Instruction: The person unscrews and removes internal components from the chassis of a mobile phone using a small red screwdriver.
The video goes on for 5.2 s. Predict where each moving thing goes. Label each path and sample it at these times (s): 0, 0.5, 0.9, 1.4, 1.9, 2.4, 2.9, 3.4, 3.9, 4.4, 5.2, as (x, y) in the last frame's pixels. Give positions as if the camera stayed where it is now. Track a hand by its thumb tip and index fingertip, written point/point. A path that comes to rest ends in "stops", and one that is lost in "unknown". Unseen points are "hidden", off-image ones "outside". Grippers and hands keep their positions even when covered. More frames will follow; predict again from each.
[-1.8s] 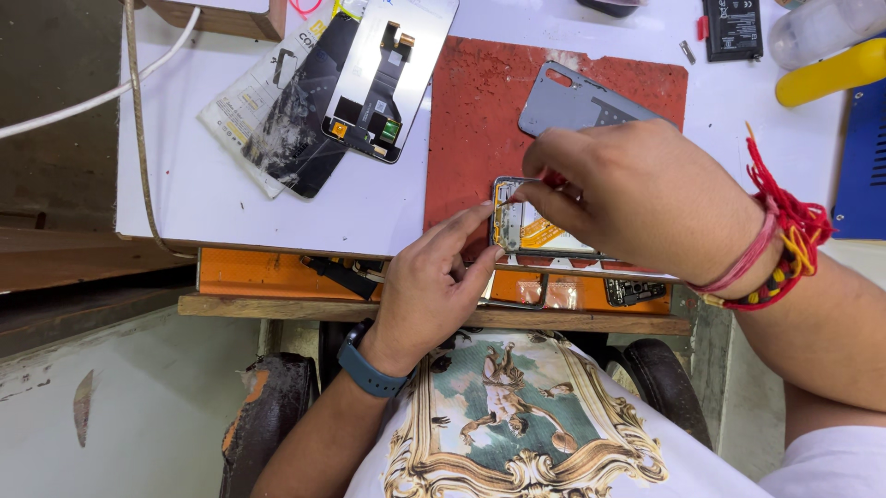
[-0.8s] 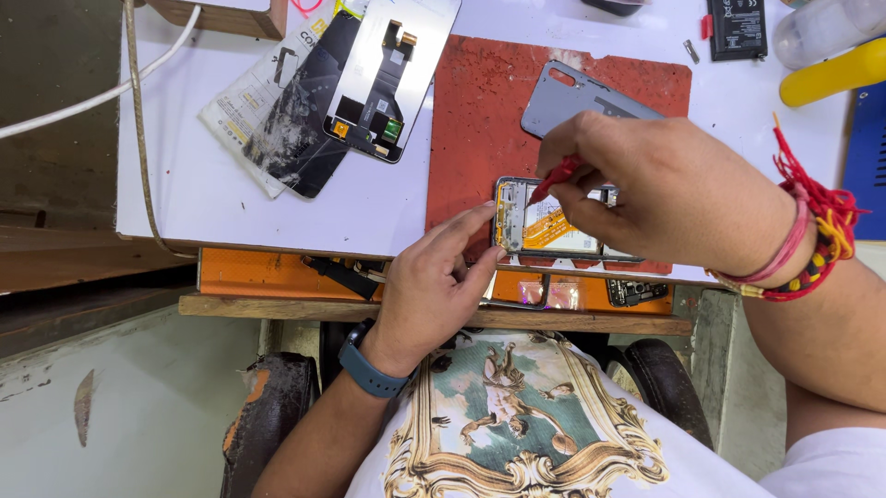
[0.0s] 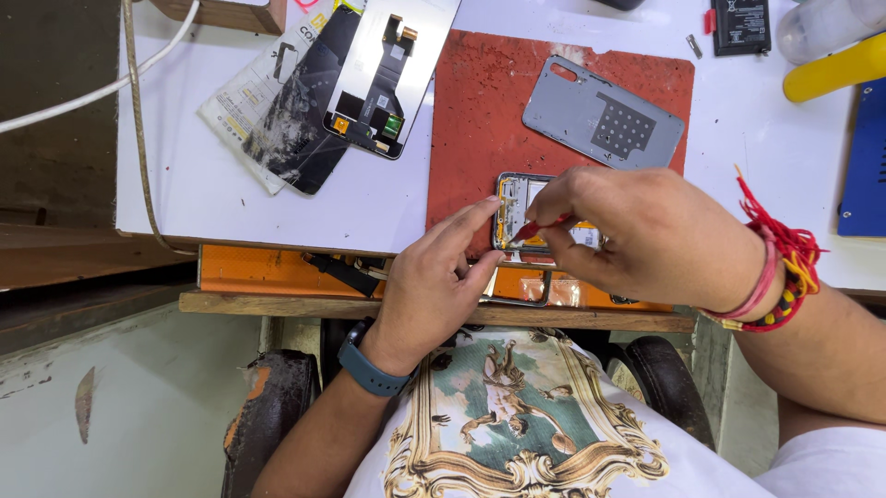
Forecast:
small red screwdriver: (543, 223) (581, 170) hidden hidden hidden (521, 174) (536, 163) (553, 149) (574, 133) (598, 151) (636, 179)
left hand: (502, 259)/(494, 194) (502, 260)/(496, 198) (501, 259)/(496, 203) (500, 256)/(494, 203) (502, 256)/(498, 201) (500, 256)/(494, 205) (500, 252)/(491, 232) stops
right hand: (550, 246)/(548, 213) (577, 197)/(561, 150) (522, 216)/(508, 177) (521, 229)/(499, 179) (594, 132)/(581, 82) (521, 194)/(502, 147) (510, 206)/(488, 169) (513, 230)/(490, 183) (568, 155)/(552, 122) (650, 331)/(634, 310) (612, 179)/(614, 172)

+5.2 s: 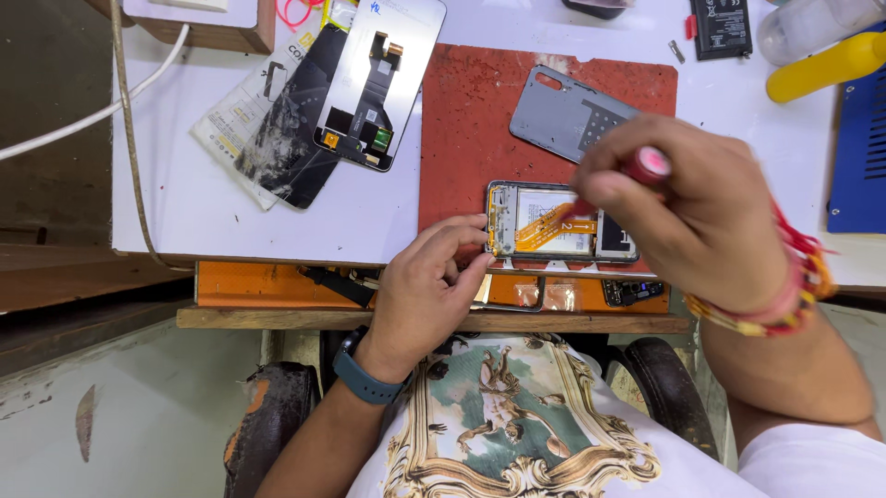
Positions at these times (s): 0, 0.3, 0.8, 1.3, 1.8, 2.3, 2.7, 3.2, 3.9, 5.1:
small red screwdriver: (616, 185) (546, 163) (547, 159) (537, 169) (522, 170) (530, 167) (535, 163) (651, 172) hidden (685, 237)
left hand: (488, 258)/(483, 234) (492, 259)/(482, 241) (493, 259)/(483, 238) (491, 259)/(481, 239) (494, 257)/(481, 238) (493, 260)/(484, 236) (495, 259)/(483, 239) (494, 258)/(486, 232) (490, 257)/(484, 235) (498, 261)/(486, 198)
right hand: (593, 186)/(595, 179) (526, 166)/(537, 154) (522, 164)/(537, 151) (518, 190)/(528, 156) (520, 188)/(515, 157) (526, 189)/(518, 159) (545, 183)/(527, 150) (619, 185)/(648, 144) (792, 397)/(757, 377) (633, 244)/(643, 200)

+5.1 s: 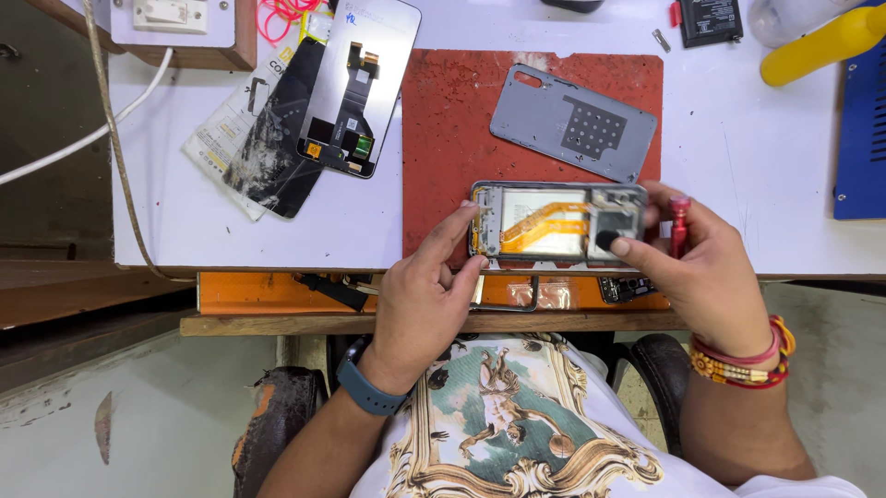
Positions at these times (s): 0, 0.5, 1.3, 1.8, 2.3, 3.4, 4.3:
open phone chassis with orange flex cables: (558, 223) (606, 207) (632, 169) (515, 254) (511, 290) (503, 316) (504, 309)
small red screwdriver: (678, 230) (710, 273) (799, 212) (622, 264) (645, 257) (561, 256) (587, 251)
left hand: (485, 262)/(469, 200) (481, 256)/(454, 186) (485, 261)/(460, 191) (501, 235)/(492, 146) (450, 225)/(536, 190) (521, 233)/(565, 230) (525, 253)/(554, 222)
right hand: (624, 240)/(635, 193) (678, 237)/(675, 212) (710, 189)/(716, 172) (597, 263)/(577, 265) (578, 258)/(591, 221) (533, 259)/(551, 226) (535, 249)/(592, 208)

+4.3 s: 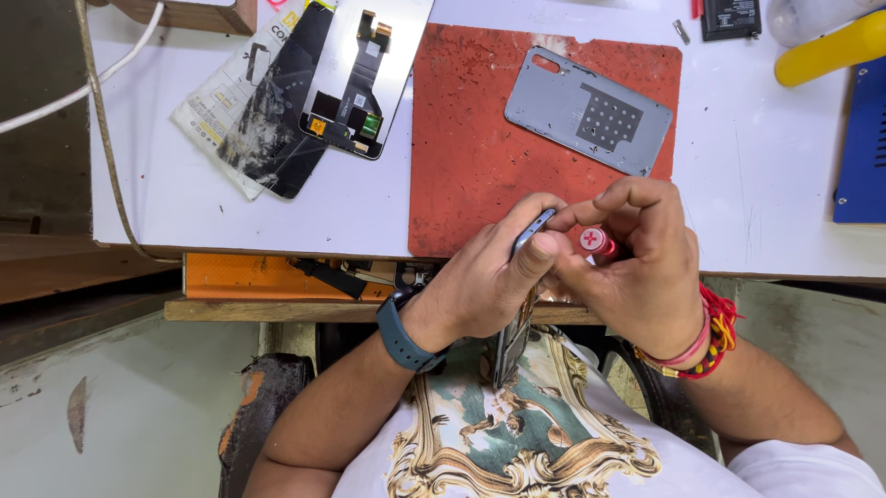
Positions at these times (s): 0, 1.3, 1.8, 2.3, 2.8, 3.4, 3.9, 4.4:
small red screwdriver: (599, 245) (570, 263) (582, 258) (625, 145) (660, 171) (658, 204) (664, 239) (629, 250)
left hand: (545, 244)/(566, 215) (545, 242)/(570, 231) (537, 220)/(568, 246) (523, 201)/(567, 219) (513, 201)/(568, 214) (507, 188)/(568, 210) (486, 167)/(561, 202) (491, 168)/(566, 205)
right hand: (546, 241)/(608, 201) (538, 259)/(585, 235) (551, 249)/(600, 239) (611, 151)/(637, 126) (630, 179)/(632, 170) (650, 192)/(632, 204) (632, 224)/(655, 219) (595, 237)/(619, 239)

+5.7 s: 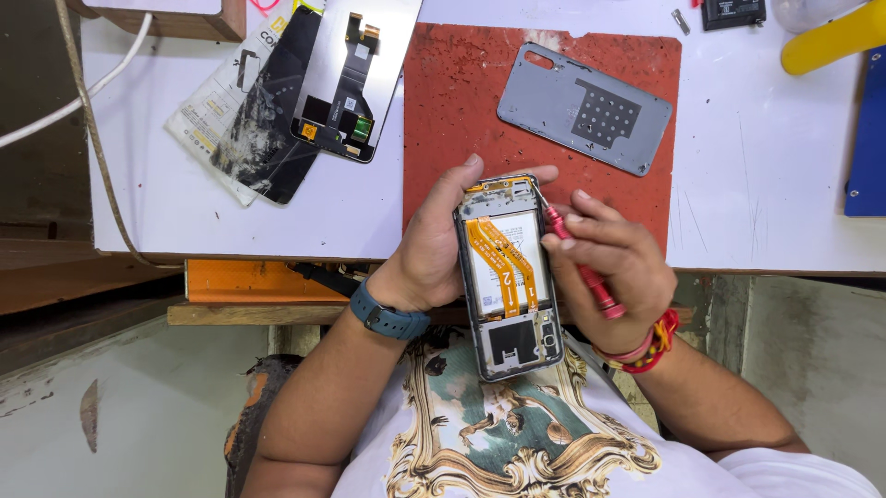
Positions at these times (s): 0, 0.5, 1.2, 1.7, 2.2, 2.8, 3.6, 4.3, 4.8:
open phone chassis with orange flex cables: (508, 277) (509, 276) (501, 285) (495, 295) (488, 295) (490, 299) (496, 300) (503, 304) (500, 312)
small red screwdriver: (580, 259) (616, 248) (639, 237) (649, 235) (634, 192) (636, 173) (637, 169) (593, 246) (581, 249)
left hand: (471, 157)/(551, 171) (473, 163)/(557, 177) (481, 168)/(567, 190) (496, 182)/(570, 204) (488, 177)/(570, 205) (499, 187)/(568, 207) (516, 192)/(569, 210) (518, 192)/(571, 201) (531, 196)/(578, 234)
right hand: (546, 243)/(563, 243) (581, 229)/(607, 227) (593, 223)/(624, 228) (599, 231)/(625, 240) (611, 196)/(624, 183) (606, 184)/(618, 178) (611, 179)/(620, 165) (557, 240)/(572, 225) (554, 252)/(573, 228)

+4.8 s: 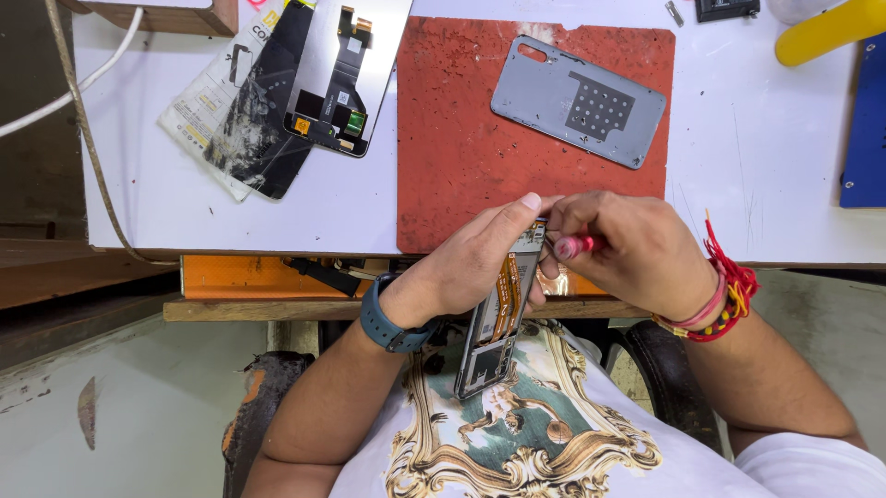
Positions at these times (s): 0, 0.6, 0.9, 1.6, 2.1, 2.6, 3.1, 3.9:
open phone chassis with orange flex cables: (500, 308) (498, 306) (501, 307) (507, 303) (502, 309) (507, 303) (512, 303) (518, 306)
small red screwdriver: (580, 245) (559, 253) (576, 219) (599, 250) (588, 259) (609, 221) (610, 207) (589, 186)
left hand: (530, 192)/(578, 230) (531, 193)/(554, 250) (530, 199)/(562, 245) (521, 198)/(566, 201) (525, 202)/(568, 210) (525, 194)/(575, 209) (529, 204)/(563, 196) (528, 209)/(557, 186)
right hand: (554, 248)/(572, 223) (549, 249)/(576, 228) (557, 224)/(595, 198) (555, 230)/(605, 213) (555, 239)/(591, 220) (569, 224)/(602, 206) (562, 218)/(599, 197) (551, 203)/(591, 177)

